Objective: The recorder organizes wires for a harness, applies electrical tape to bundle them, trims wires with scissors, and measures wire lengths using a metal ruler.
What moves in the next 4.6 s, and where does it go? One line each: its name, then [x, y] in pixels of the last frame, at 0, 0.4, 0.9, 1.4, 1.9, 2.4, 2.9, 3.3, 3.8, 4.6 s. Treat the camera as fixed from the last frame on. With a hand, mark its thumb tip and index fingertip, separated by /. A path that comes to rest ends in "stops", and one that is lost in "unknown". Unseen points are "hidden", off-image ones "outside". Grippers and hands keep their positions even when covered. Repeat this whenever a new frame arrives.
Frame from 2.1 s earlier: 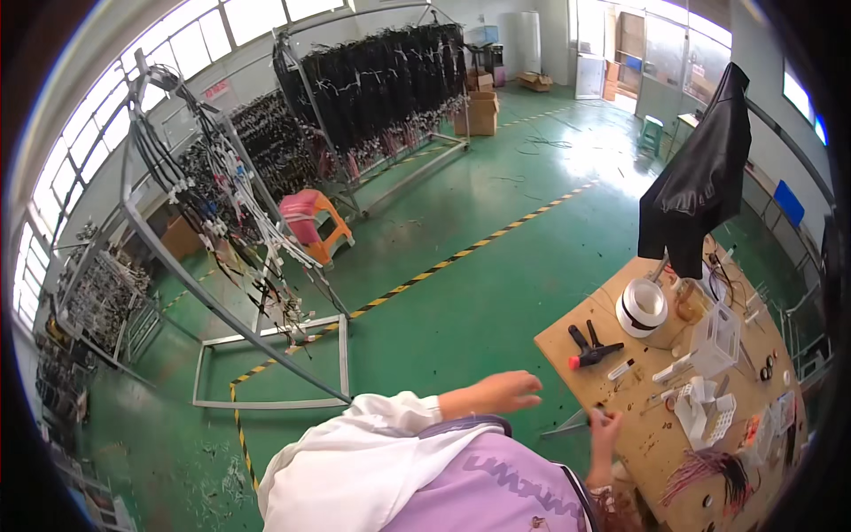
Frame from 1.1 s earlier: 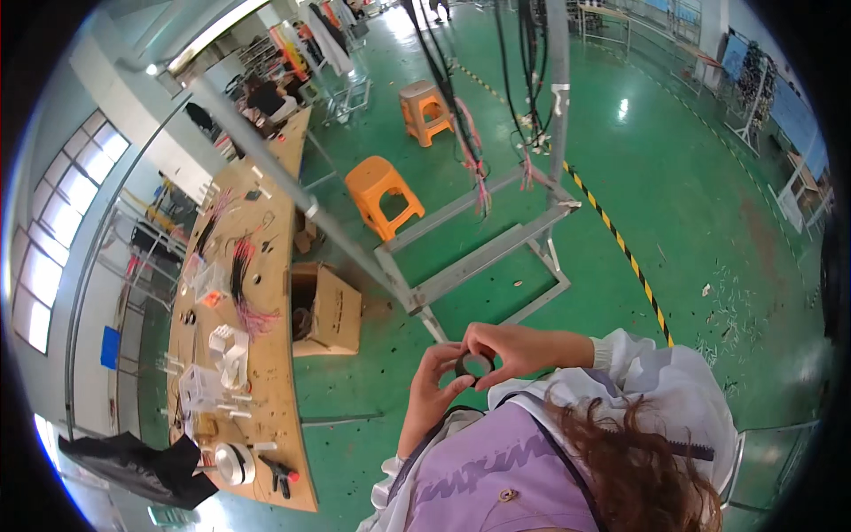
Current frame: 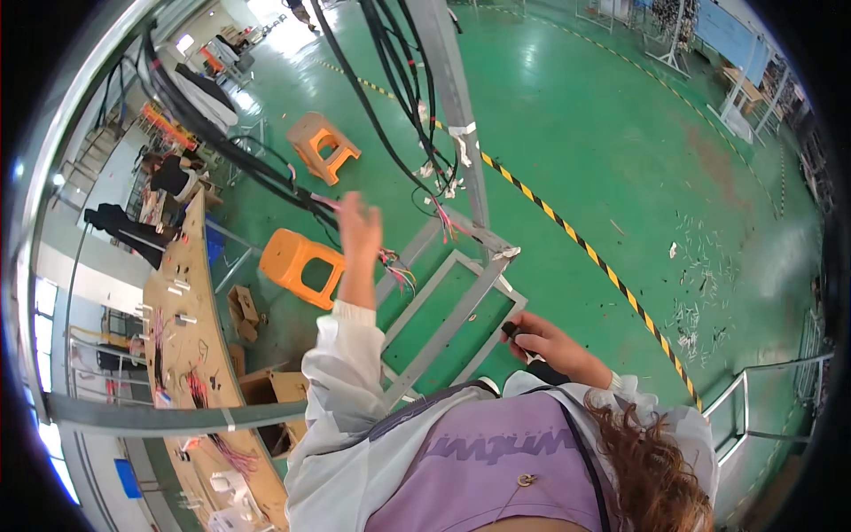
black electrical tape roll: [513, 332] [530, 271] [445, 221] [360, 240] [349, 226] [349, 214] [349, 191] [297, 249] [322, 255] hidden
bunch of black wire harnesses: [246, 162] [219, 173] [266, 158] [247, 165] [245, 180] [247, 179] [253, 168] [229, 158] [233, 169] [247, 164]
left hand: [371, 211]/[354, 194] [297, 212]/[274, 215] [337, 214]/[340, 218] [326, 235]/[326, 227] [327, 245]/[315, 232] [330, 232]/[318, 222] [339, 222]/[330, 239] [318, 243]/[315, 265] [311, 242]/[305, 243] [349, 210]/[357, 225]
right hand: [518, 340]/[508, 333] [536, 279]/[525, 274] [443, 209]/[427, 226] [347, 224]/[342, 240] [344, 186]/[339, 220] [346, 188]/[351, 216] [337, 188]/[336, 157] [266, 275]/[277, 249] [344, 298]/[353, 282] [361, 228]/[369, 232]

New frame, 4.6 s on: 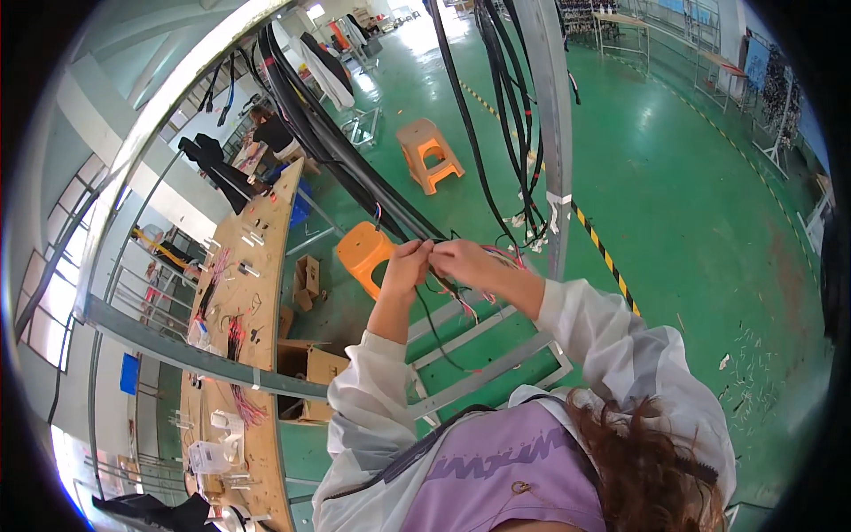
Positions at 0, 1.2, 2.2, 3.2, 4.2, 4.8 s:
bunch of black wire harnesses: [343, 166] [346, 201] [506, 131] stops
left hand: [426, 243]/[430, 258] [418, 272]/[417, 302] [409, 404]/[387, 375] [285, 489]/[287, 491] [449, 353]/[459, 350] [583, 219]/[581, 180]
right hand: [431, 265]/[438, 270] [472, 320]/[479, 317] [388, 402]/[370, 380] [369, 461]/[372, 453] [544, 325]/[541, 327] [645, 336]/[640, 340]

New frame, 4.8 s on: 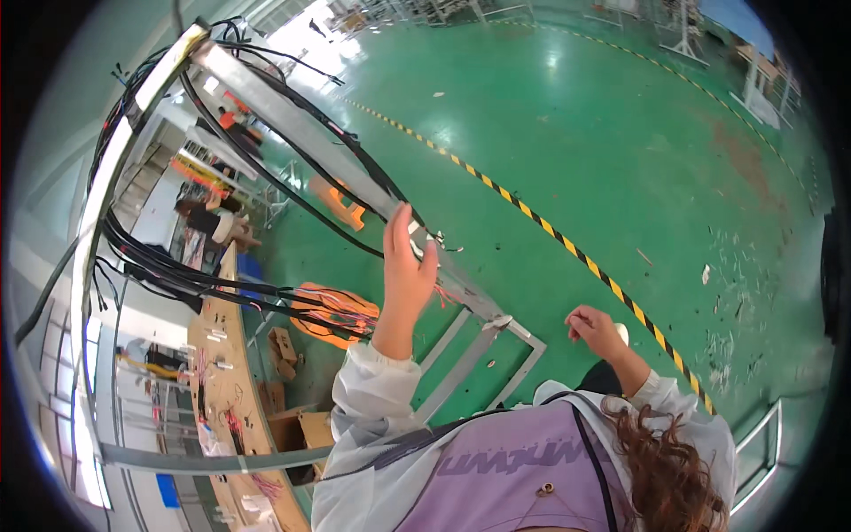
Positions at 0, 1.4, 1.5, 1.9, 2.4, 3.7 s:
bunch of black wire harnesses: [339, 153] [331, 190] [333, 211] [357, 211] [372, 188] [358, 183]
black wire harness with red band: hidden [326, 111] [326, 111] [326, 111] [330, 115] [339, 95]
left hand: [428, 247]/[407, 211] [404, 204]/[408, 208] [418, 217]/[423, 220] [445, 209]/[450, 211] [459, 191]/[465, 195] [426, 176]/[430, 178]
right hand: [569, 322]/[566, 326] [510, 175]/[513, 181] [498, 180]/[502, 185] [402, 194]/[400, 200] [358, 180]/[377, 183] [374, 159]/[397, 163]

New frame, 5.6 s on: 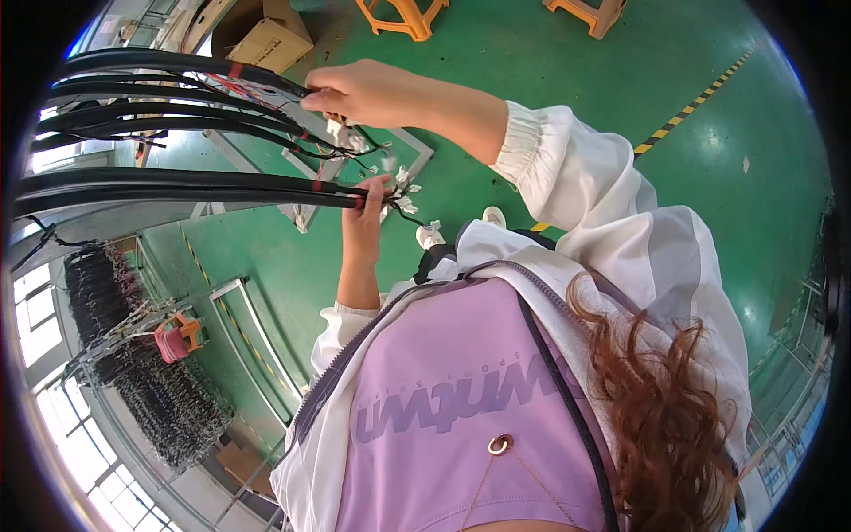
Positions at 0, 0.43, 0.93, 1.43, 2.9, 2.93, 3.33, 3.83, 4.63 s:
black wire harness with red band: [199, 64] [175, 101] stops
left hand: [377, 185]/[388, 179] [346, 178]/[366, 175] [359, 181]/[388, 180] [383, 180]/[407, 180] [356, 169]/[397, 166] [357, 169]/[396, 166] [357, 172]/[396, 169] [355, 175]/[394, 170] [351, 171]/[388, 166]
right hand: [305, 104]/[320, 103] [455, 154]/[449, 149] [436, 171]/[425, 168] [451, 156]/[438, 155] [502, 186]/[486, 189] [502, 186]/[487, 189] [515, 162]/[497, 167] [536, 140]/[511, 150] [530, 140]/[522, 152]

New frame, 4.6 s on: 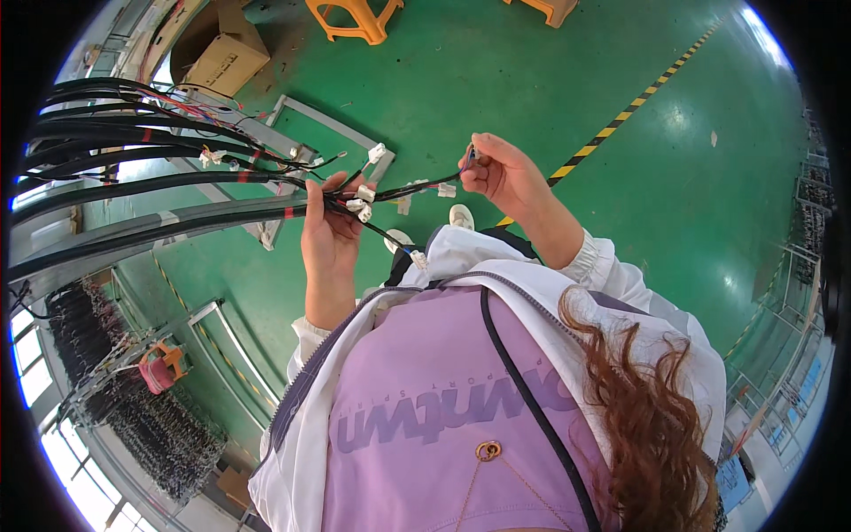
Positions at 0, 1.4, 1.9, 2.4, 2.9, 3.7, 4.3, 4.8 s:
bunch of black wire harnesses: [179, 203] [189, 226] [194, 224] [178, 239] [90, 261] [127, 228] [92, 336] [86, 357]
black wire harness with red band: [133, 133] [133, 133] [133, 133] [133, 133] [133, 133] [184, 78] [83, 242] [74, 314]
left hand: [306, 186]/[343, 177] [340, 184]/[362, 187] [338, 184]/[360, 186] [339, 195]/[350, 184] [240, 253]/[234, 232] [193, 223]/[217, 202] [167, 311]/[186, 273] [215, 327]/[230, 319]
right hand: [485, 136]/[478, 149] [465, 169]/[445, 194] [471, 186]/[462, 215] [458, 195]/[457, 216] [311, 168]/[303, 146] [222, 157]/[244, 167] [250, 296]/[225, 278] [219, 216]/[210, 195]

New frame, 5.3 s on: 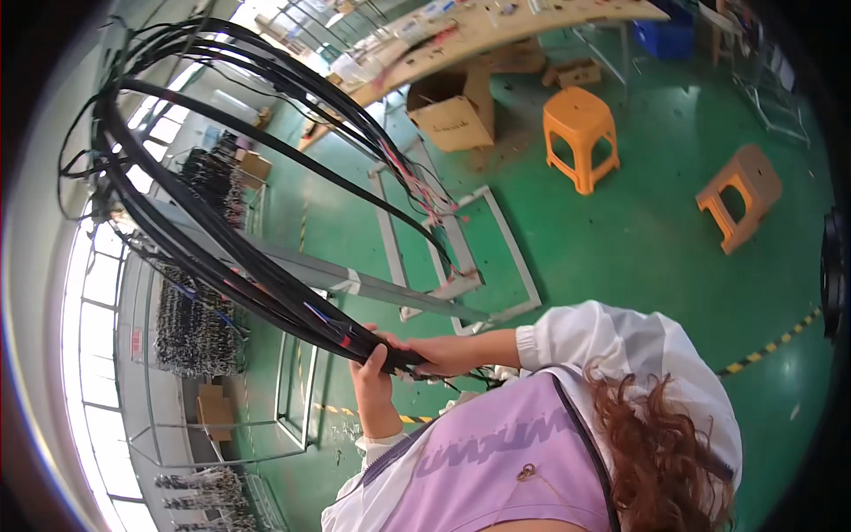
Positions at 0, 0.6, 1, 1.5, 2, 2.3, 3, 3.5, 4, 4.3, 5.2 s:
bunch of black wire harnesses: [226, 266] [220, 271] [244, 259] [257, 240] [261, 242] [256, 233] [239, 226] [226, 345] [268, 371] [265, 245] [321, 262]
black sleeved wire harness: [293, 153] [278, 163] outside outside outside outside outside [309, 31] [342, 78] [351, 72] [403, 81]
left hand: [381, 347]/[382, 333] [375, 374]/[384, 365] [380, 357]/[386, 349] [385, 327]/[388, 319] [386, 318]/[389, 310] [385, 326]/[388, 319] [375, 334]/[377, 327] [382, 345]/[381, 342] [417, 314]/[401, 326] [406, 207]/[381, 213] [472, 133]/[460, 131]
right hand: [420, 375]/[408, 360] [363, 232]/[368, 232] [377, 24]/[382, 44] outside outside outside outside [244, 23]/[265, 28] [320, 87]/[312, 96] [341, 99]/[341, 109] [438, 128]/[446, 127]

